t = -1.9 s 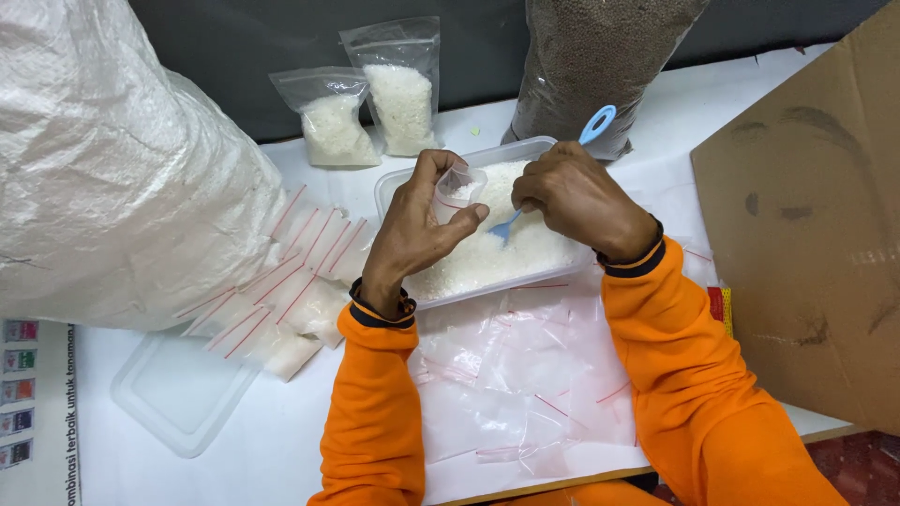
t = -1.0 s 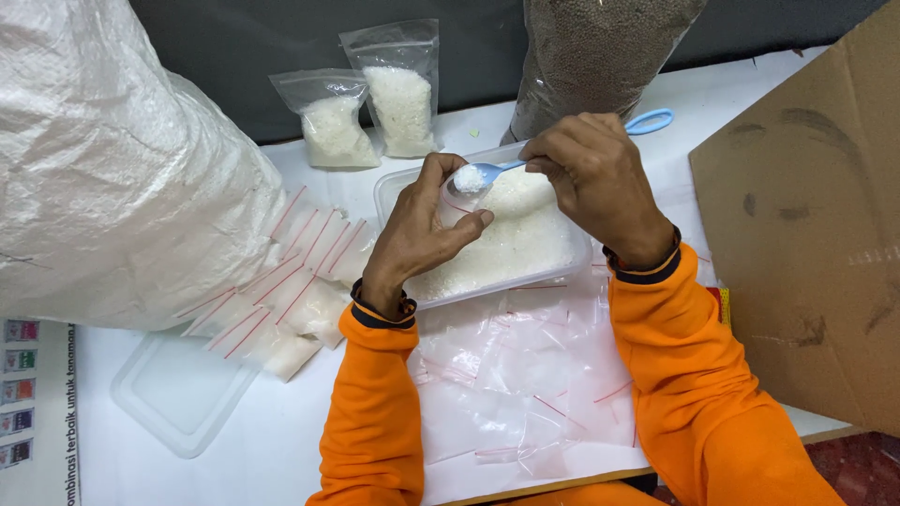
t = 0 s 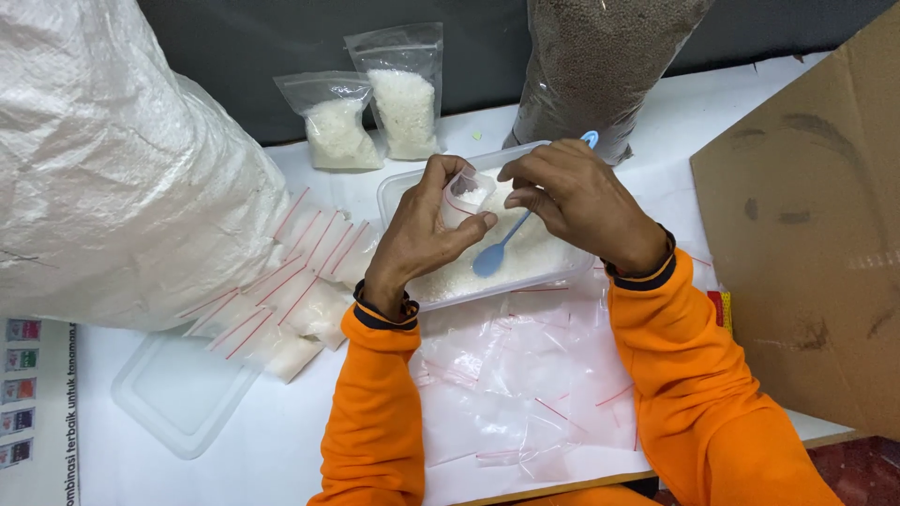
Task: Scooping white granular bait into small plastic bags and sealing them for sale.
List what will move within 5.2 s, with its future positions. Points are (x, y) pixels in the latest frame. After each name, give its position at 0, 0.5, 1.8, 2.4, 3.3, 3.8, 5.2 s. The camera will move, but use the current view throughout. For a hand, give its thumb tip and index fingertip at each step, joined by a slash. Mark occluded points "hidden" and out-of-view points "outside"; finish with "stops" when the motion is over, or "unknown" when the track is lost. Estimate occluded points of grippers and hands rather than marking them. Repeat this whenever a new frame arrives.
small clear zip bag with red seal: (465, 200) (468, 200) (488, 161) (499, 176) (497, 181) (495, 183) (351, 376)
left hand: (483, 219)/(467, 173) (491, 230)/(462, 168) (493, 194)/(483, 188) (476, 174)/(483, 177) (469, 174)/(474, 170) (476, 179)/(481, 173) (355, 393)/(343, 380)
right hand: (504, 198)/(503, 181) (494, 206)/(495, 207) (493, 187)/(491, 164) (520, 150)/(509, 154) (516, 159)/(511, 157) (509, 168)/(506, 165) (381, 376)/(373, 372)

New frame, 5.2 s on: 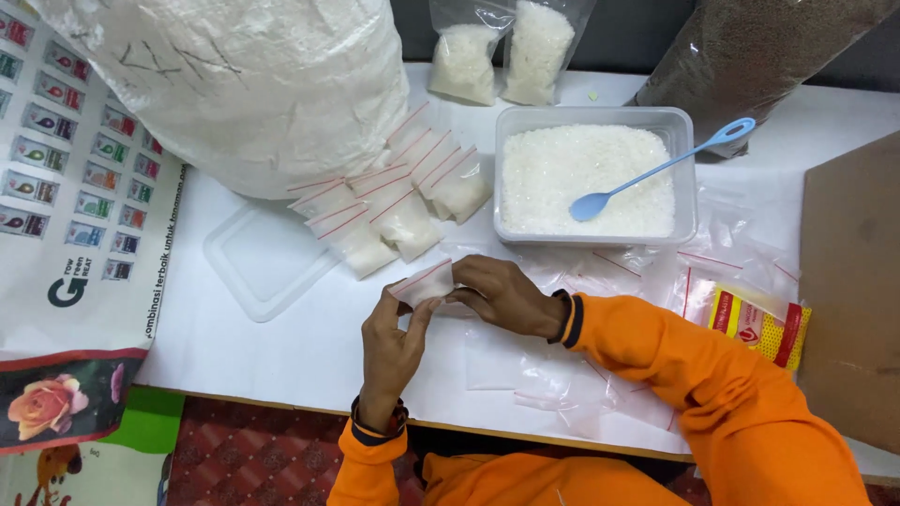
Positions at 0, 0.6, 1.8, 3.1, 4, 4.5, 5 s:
small clear zip bag with red seal: (426, 285) (373, 259) (374, 252) stops
small clear zip bag with red seal: hidden hidden hidden hidden (682, 154) (680, 158) (641, 120)
left hand: (427, 301)/(417, 287) (377, 278)/(354, 269) (398, 275)/(368, 270) (662, 264)/(671, 252) (653, 146)/(679, 123) (642, 161)/(665, 144) (617, 141)/(628, 133)
right hand: (451, 294)/(445, 288) (400, 270)/(397, 260) (506, 248)/(496, 241) (778, 140)/(767, 120) (710, 116)/(698, 118) (711, 118)/(698, 118) (683, 135)/(688, 106)

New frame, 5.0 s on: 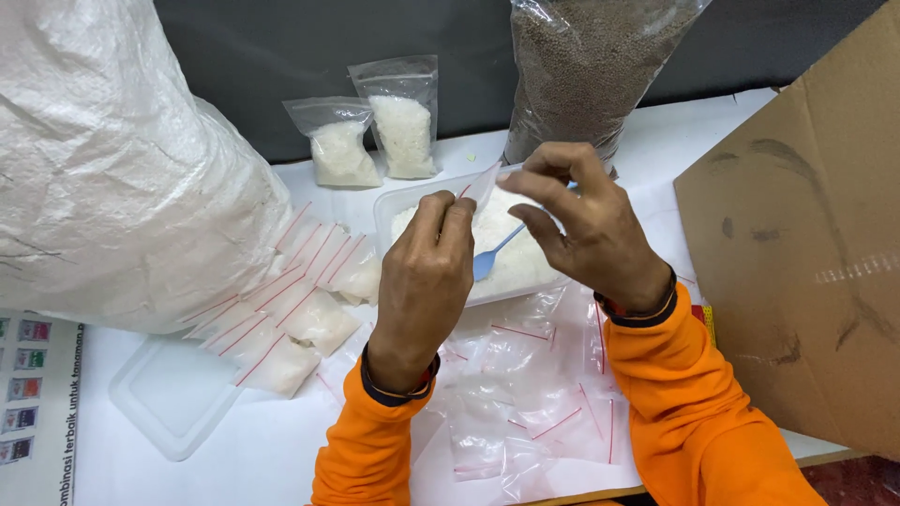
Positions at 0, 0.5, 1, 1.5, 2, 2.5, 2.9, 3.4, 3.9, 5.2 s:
small clear zip bag with red seal: (477, 194) (485, 207) (478, 212) (471, 215) (472, 224) (474, 227) (471, 221) (464, 235) (462, 227) (459, 196)
left hand: (462, 216)/(469, 208) (475, 216)/(485, 207) (491, 228)/(480, 173) (491, 255)/(463, 173) (489, 262)/(474, 182) (488, 265)/(454, 172) (496, 280)/(461, 166) (499, 262)/(480, 179) (494, 248)/(479, 194) (485, 205)/(459, 160)
right hand: (514, 201)/(502, 180) (501, 208)/(492, 208) (499, 208)/(488, 208) (506, 230)/(507, 225) (507, 239)/(522, 246) (496, 243)/(516, 250) (494, 236)/(516, 239) (492, 252)/(492, 257) (492, 227)/(485, 235) (513, 234)/(513, 233)

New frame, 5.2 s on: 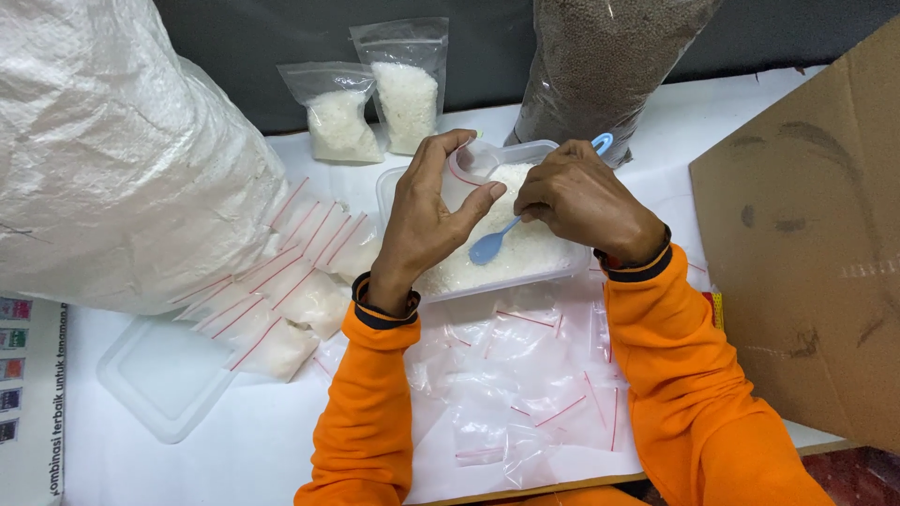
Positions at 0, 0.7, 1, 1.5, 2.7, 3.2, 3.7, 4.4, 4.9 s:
light blue long-handled plastic spoon: (536, 202) (562, 189) (563, 196) (548, 197) (596, 139) (585, 142) (548, 181) (627, 137) (582, 141)
small clear zip bag with red seal: (470, 174) (473, 174) (472, 174) (473, 176) (482, 194) (479, 182) (479, 184) (480, 187) (483, 191)
left hand: (498, 186)/(471, 136) (500, 189)/(474, 141) (500, 188)/(474, 141) (499, 188)/(475, 141) (509, 212)/(493, 164) (504, 201)/(484, 156) (502, 205)/(484, 156) (503, 205)/(485, 160) (508, 208)/(490, 164)
right hand: (522, 216)/(522, 215) (529, 221)/(530, 221) (539, 223)/(537, 222) (520, 227)/(524, 225) (551, 151)/(557, 151) (546, 156)/(541, 158) (517, 212)/(519, 213) (588, 149)/(588, 148) (539, 152)/(543, 152)

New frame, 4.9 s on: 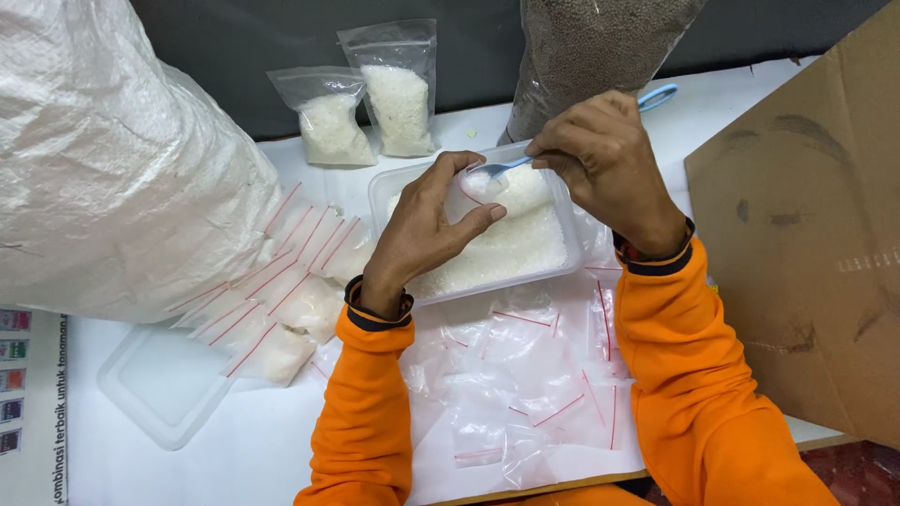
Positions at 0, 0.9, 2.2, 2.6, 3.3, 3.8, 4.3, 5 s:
light blue long-handled plastic spoon: (570, 141) (572, 141) (616, 130) (573, 139) (557, 169) (549, 175) (609, 135) (595, 125)
right hand: (529, 152)/(533, 152) (548, 151)/(530, 158) (574, 138)/(573, 138) (530, 150)/(537, 153) (523, 200)/(527, 200) (521, 200)/(521, 201) (580, 143)/(573, 146) (561, 132)/(556, 135)

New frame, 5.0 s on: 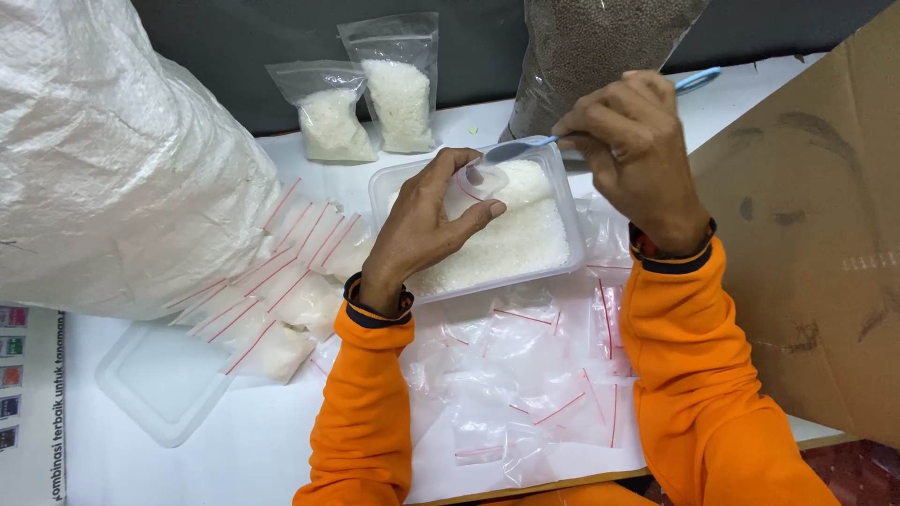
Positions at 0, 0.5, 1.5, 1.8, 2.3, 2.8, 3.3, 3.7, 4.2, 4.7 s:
light blue long-handled plastic spoon: (599, 121) (578, 129) (607, 140) (618, 126) (633, 111) (565, 149) (563, 156) (604, 137) (580, 133) (619, 117)
right hand: (564, 128)/(560, 131) (542, 140)/(538, 148) (567, 154)/(565, 158) (581, 131)/(579, 131) (579, 113)/(585, 121) (523, 169)/(533, 170) (527, 184)/(530, 185) (568, 154)/(565, 152) (542, 141)/(543, 140) (574, 131)/(570, 137)

